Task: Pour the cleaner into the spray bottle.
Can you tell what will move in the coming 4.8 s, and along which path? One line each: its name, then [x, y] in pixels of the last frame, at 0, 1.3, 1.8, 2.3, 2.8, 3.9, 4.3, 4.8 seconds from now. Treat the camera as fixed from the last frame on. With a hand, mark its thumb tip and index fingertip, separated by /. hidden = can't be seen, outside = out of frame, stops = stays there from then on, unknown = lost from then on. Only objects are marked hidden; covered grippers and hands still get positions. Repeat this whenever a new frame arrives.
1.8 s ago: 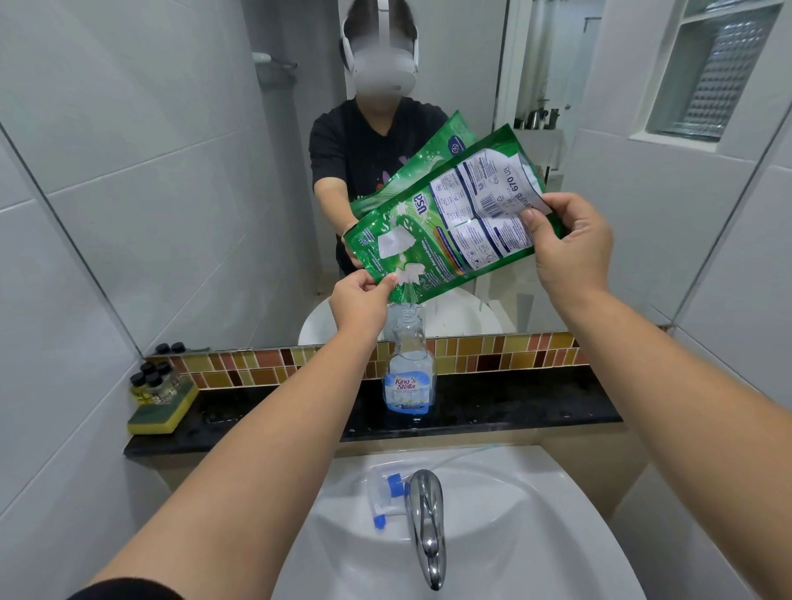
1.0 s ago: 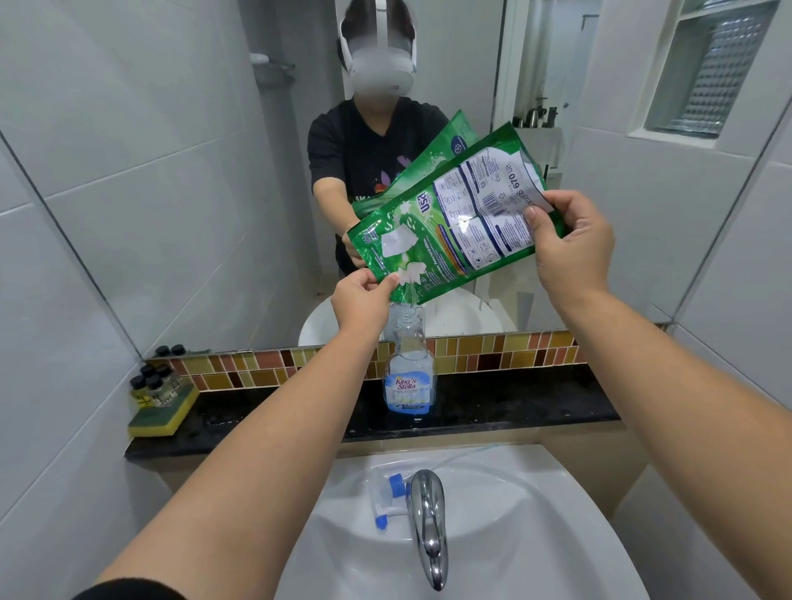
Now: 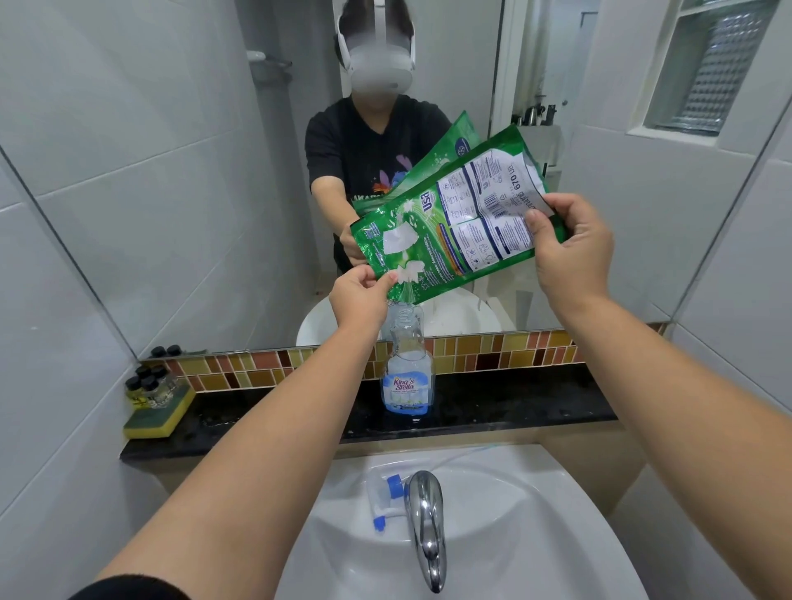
green refill pouch: [457, 216] [471, 251] [492, 284] [501, 298] [489, 309] [531, 336] [526, 348] [521, 347]
left hand: [397, 271]/[385, 285] [399, 275]/[391, 284] [409, 266]/[400, 272] [423, 268]/[409, 275] [414, 270]/[400, 281] [530, 274]/[524, 275] [524, 294]/[516, 289] [498, 292]/[489, 273]
right hand: [532, 211]/[534, 205] [548, 266]/[550, 261] [543, 332]/[547, 328] [547, 354]/[554, 352] [533, 371]/[530, 367] [568, 323]/[566, 333] [555, 332]/[556, 329] [548, 351]/[573, 328]

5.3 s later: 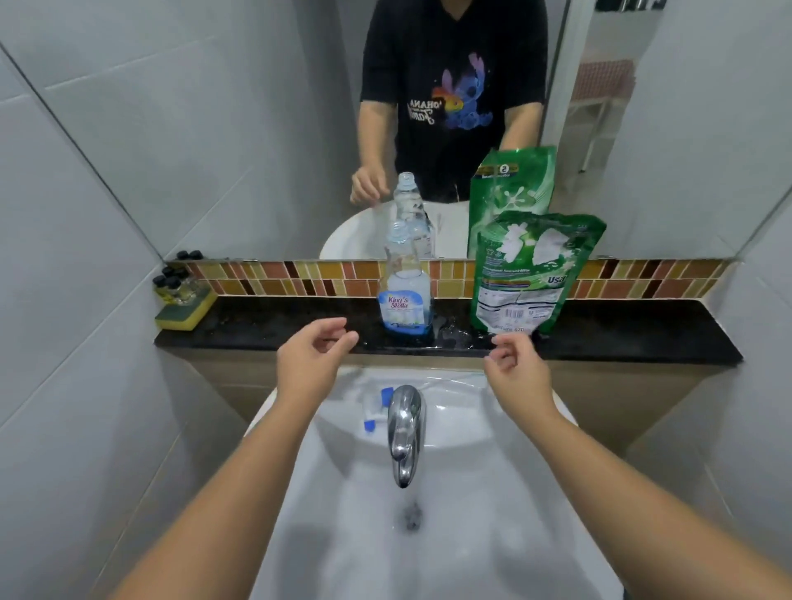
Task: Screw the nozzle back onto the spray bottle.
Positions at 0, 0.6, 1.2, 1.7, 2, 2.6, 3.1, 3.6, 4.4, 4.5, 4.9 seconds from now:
white and blue spray nozzle: [375, 406] [373, 402] [365, 391] [384, 295] [388, 224] outside [395, 88] [396, 205] [384, 205] stops
left hand: [354, 334]/[345, 321] [377, 404]/[356, 391] [359, 388]/[363, 380] [364, 299]/[386, 276] [376, 227]/[381, 187] [392, 293]/[371, 257] [403, 299]/[386, 260] [403, 298]/[391, 269] stops
right hand: [488, 361]/[494, 341] [427, 390]/[418, 378] [434, 390]/[418, 373] [382, 337]/[393, 312] [388, 255]/[404, 241] outside [386, 121]/[400, 121] [383, 226]/[398, 220] [420, 215]/[373, 179] [432, 195]/[368, 181] [382, 210]/[382, 181]

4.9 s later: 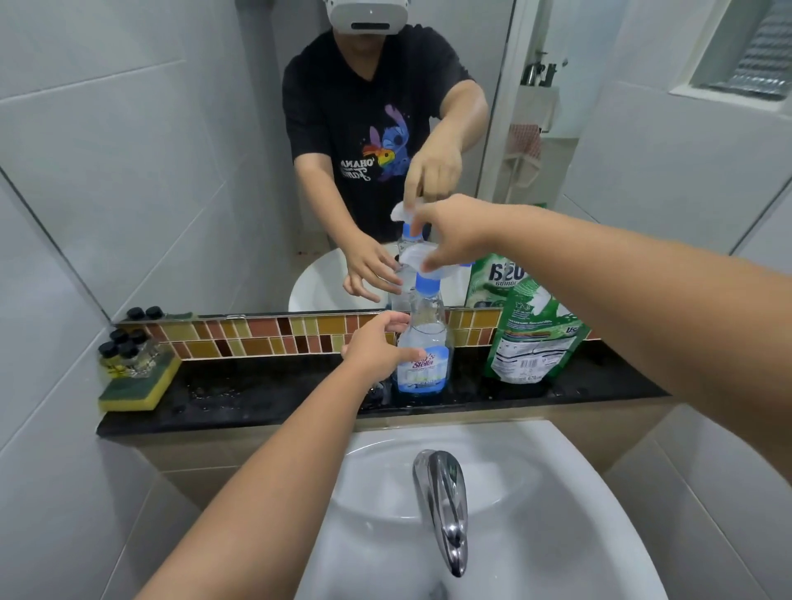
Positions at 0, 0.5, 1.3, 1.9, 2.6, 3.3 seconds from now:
white and blue spray nozzle: [426, 262] [442, 279] [426, 267] [435, 268] [441, 268] [277, 260]
clear bottle with blue label: [423, 349] [430, 352] [430, 352] [430, 352] [432, 355] [306, 361]
left hand: [429, 352]/[411, 321] [439, 355]/[422, 319] [437, 353]/[418, 318] [434, 356]/[414, 320] [441, 361]/[417, 332] [308, 363]/[282, 329]
right hand: [420, 267]/[413, 236] [428, 267]/[432, 252] [425, 283]/[462, 266] [452, 278]/[416, 255] [426, 297]/[429, 232] [265, 276]/[269, 251]

